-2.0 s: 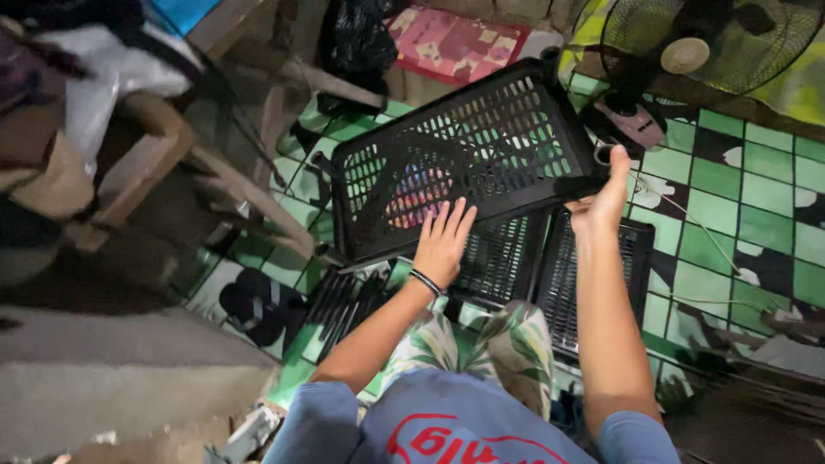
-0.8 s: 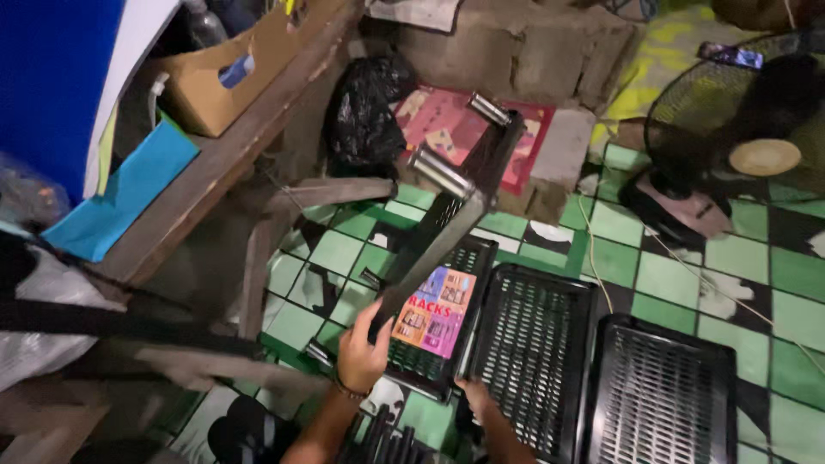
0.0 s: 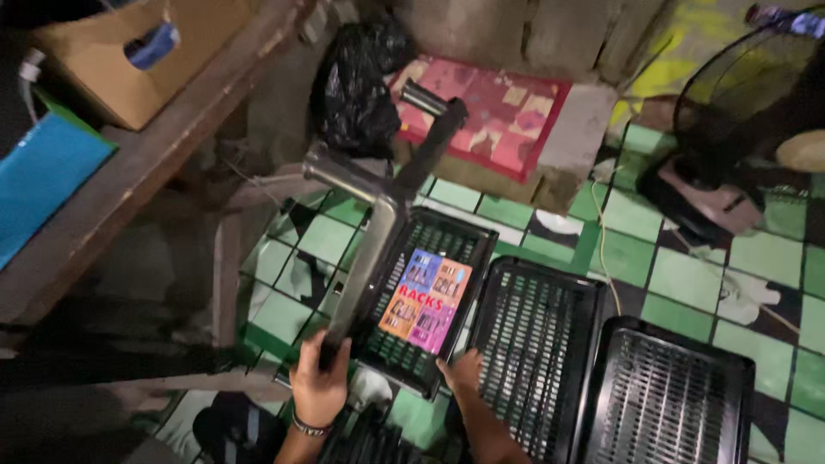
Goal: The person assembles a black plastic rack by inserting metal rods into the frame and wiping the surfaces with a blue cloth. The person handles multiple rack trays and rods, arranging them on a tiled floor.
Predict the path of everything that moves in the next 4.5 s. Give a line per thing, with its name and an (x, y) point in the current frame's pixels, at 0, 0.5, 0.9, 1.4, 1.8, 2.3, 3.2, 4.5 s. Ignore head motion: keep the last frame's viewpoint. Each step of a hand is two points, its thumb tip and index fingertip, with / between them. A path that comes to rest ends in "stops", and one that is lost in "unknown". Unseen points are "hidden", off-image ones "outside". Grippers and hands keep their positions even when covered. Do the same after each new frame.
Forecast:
black slotted rack tray with short legs: (384, 232) (371, 236) (371, 240) (373, 243) (370, 253) (383, 259) (443, 284) (387, 303)
black rack tray with colorful RACKS label: (427, 300) (427, 300) (427, 300) (427, 300) (443, 315) (527, 355) (665, 454) (665, 454)
plain black slotted rack tray: (531, 354) (531, 354) (527, 353) (552, 368) (545, 347) stops
left hand: (346, 346)/(328, 331) (342, 350)/(323, 337) (341, 351)/(324, 339) (343, 343)/(326, 328) (342, 339)/(326, 322) (344, 309)/(334, 282) (367, 288)/(378, 263) (410, 365)/(402, 344)
right hand: (433, 359)/(472, 348) (443, 352)/(449, 331) (455, 364)/(453, 341) (466, 351)/(488, 349) (459, 354)/(478, 363) (576, 394)/(592, 373) (577, 328)/(606, 300) (448, 340)/(441, 346)

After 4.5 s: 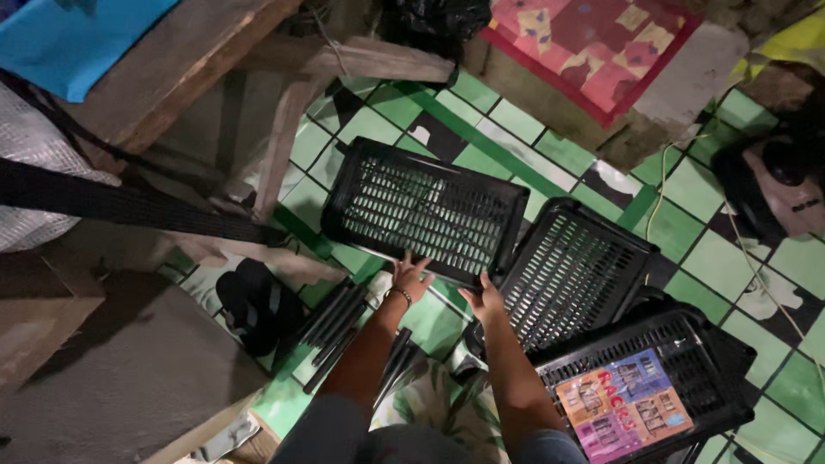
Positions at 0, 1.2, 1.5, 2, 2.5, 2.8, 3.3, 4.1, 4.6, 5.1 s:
black metal rod: hidden hidden hidden hidden (373, 357) (444, 339) outside outside (530, 463) outside
left hand: (435, 276)/(431, 255) (343, 437)/(315, 402) (365, 424)/(361, 392) (389, 397)/(366, 376) (378, 381)/(365, 365) (429, 378)/(433, 349) outside outside outside outside
right hand: (483, 265)/(472, 267) (472, 408)/(473, 395) (471, 415)/(473, 403) outside outside outside outside outside outside/(496, 459) outside/(473, 436)

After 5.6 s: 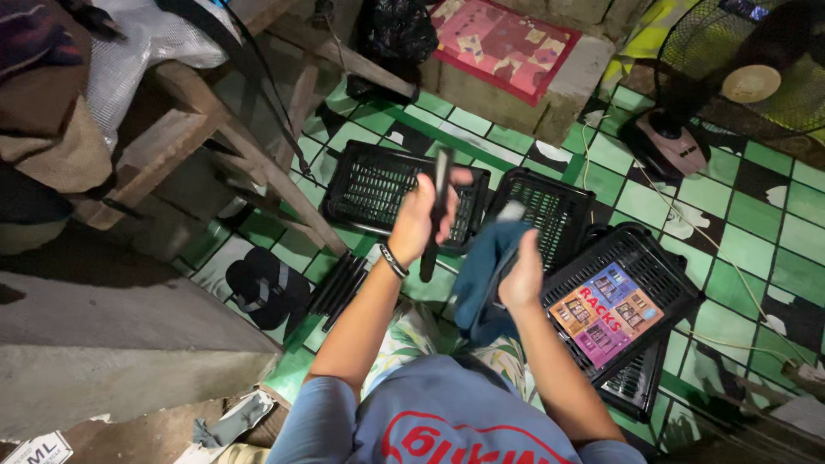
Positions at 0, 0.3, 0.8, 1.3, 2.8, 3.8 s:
black metal rod: (437, 214) (462, 228) (413, 190) (472, 166) (484, 217) (473, 225)
black metal rod: hidden hidden hidden hidden (388, 315) (430, 243)
blue cloth: (487, 277) (475, 227) (459, 305) (480, 310) (480, 310) (461, 308)
left hand: (425, 175)/(455, 180) (471, 228)/(466, 229) (385, 168)/(411, 168) (465, 195)/(461, 180) (392, 328)/(395, 324) (434, 245)/(417, 229)
right hand: (513, 235)/(506, 243) (484, 223)/(482, 209) (462, 312)/(464, 309) (474, 196)/(485, 162) (484, 229)/(489, 217) (477, 331)/(479, 317)

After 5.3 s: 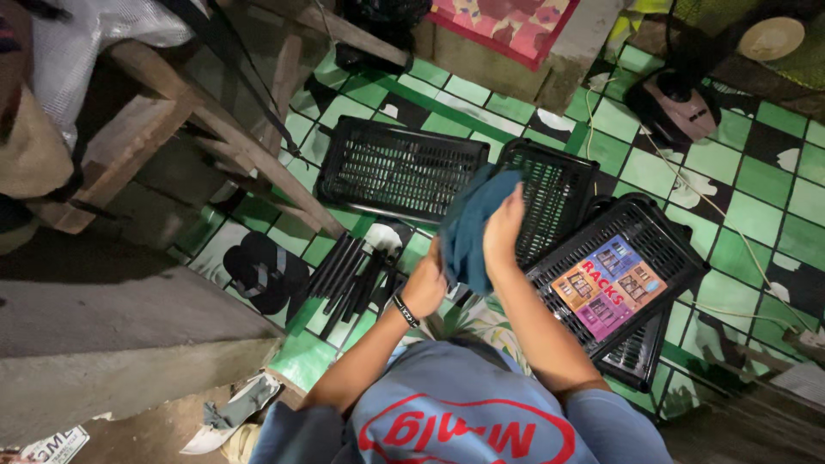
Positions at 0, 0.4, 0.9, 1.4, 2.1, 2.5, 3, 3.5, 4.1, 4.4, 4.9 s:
black metal rod: (449, 251) (432, 225) (438, 206) (457, 197) (450, 194) (448, 198) (440, 218) (491, 198) (518, 181) (493, 233) (511, 219)
black metal rod: hidden hidden hidden hidden hidden hidden hidden hidden hidden (386, 283) (393, 259)
blue cloth: (474, 229) (447, 257) (455, 273) (449, 286) (454, 264) (482, 265) (456, 270) stops
left hand: (450, 260)/(447, 236) (418, 223)/(420, 220) (432, 176)/(449, 184) (480, 265)/(484, 228) (461, 220)/(471, 206) (457, 207)/(473, 217) (440, 221)/(449, 225) (406, 263)/(405, 261) (393, 299)/(391, 287) (396, 299)/(396, 289) (396, 290)/(389, 269)
right hand: (508, 194)/(511, 179) (467, 231)/(472, 203) (471, 252)/(462, 225) (469, 255)/(472, 221) (485, 249)/(486, 222) (515, 243)/(501, 232) (458, 295)/(461, 252) (493, 225)/(508, 220) (505, 215)/(516, 208) (484, 263)/(490, 263) (506, 249)/(505, 238)

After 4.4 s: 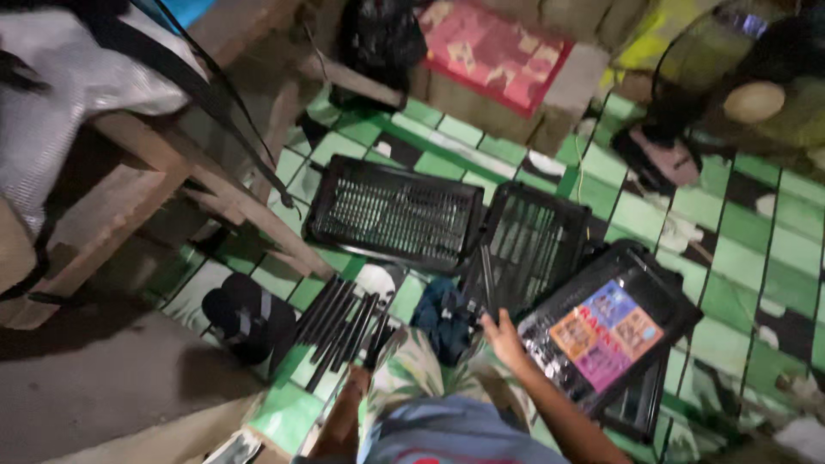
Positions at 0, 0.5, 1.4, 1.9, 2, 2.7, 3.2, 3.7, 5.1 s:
black metal rod: hidden hidden (490, 231) (490, 231) (490, 231) (490, 231) (480, 246) (477, 245) (485, 239)
black metal rod: (490, 286) (516, 271) (521, 154) (510, 148) (509, 147) (498, 112) stops
black metal rod: (378, 338) (385, 311) (466, 228) (462, 222) (462, 219) (487, 186) (534, 161) (515, 190) (458, 204)
left hand: (388, 356)/(388, 344) (389, 344)/(380, 321) (466, 253)/(461, 253) (461, 246)/(458, 245) (463, 241)/(462, 241) (491, 206)/(493, 207) (475, 262)/(486, 254) (478, 252)/(485, 249) (402, 270)/(396, 252)
right hand: (481, 313)/(486, 311) (504, 301)/(502, 288) (495, 194)/(508, 194) (484, 204)/(486, 206) (484, 205)/(487, 206) (490, 226)/(485, 222) (523, 193)/(536, 188) (516, 198)/(529, 199) (476, 238)/(484, 229)

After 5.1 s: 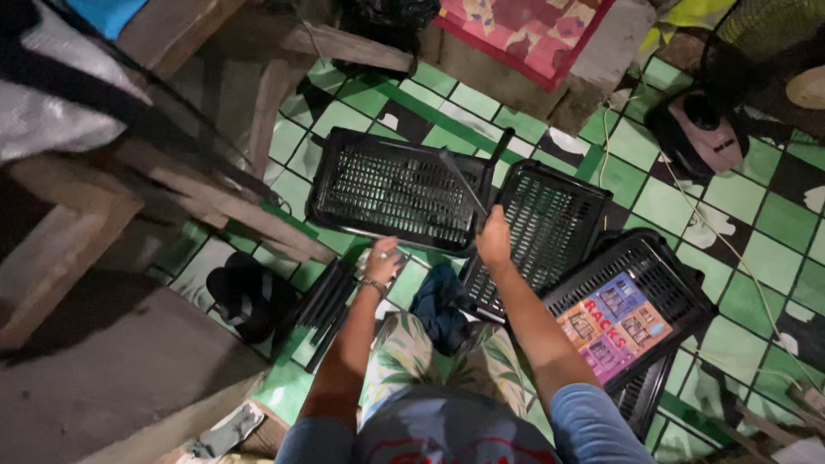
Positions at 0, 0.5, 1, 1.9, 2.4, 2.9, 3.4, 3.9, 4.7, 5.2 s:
black slotted rack tray with short legs: (400, 189) (400, 189) (400, 189) (400, 189) (421, 180) (422, 175) (417, 173) (416, 178) (417, 170) (420, 176)
black metal rod: (478, 235) (478, 235) (478, 235) (478, 235) (501, 210) (507, 194) (502, 192) (506, 191) (502, 134) (502, 134)
black metal rod: (467, 187) (497, 169) (488, 170) (468, 187) (492, 174) (549, 181) (517, 202) (563, 184) (572, 287) (579, 288)
left hand: (402, 250)/(398, 231) (386, 256)/(382, 241) (413, 240)/(412, 227) (460, 187)/(456, 183) (498, 228)/(501, 216) (486, 223)/(511, 200) (482, 219)/(503, 204) (484, 226)/(510, 202) (349, 187)/(327, 172) (371, 222)/(358, 236)
right hand: (482, 224)/(491, 215) (534, 183)/(530, 164) (525, 182)/(522, 174) (509, 192)/(508, 192) (508, 206)/(515, 190) (542, 218)/(557, 222) (524, 234)/(545, 230) (546, 213)/(558, 218) (570, 281)/(569, 280) (556, 310)/(551, 308)

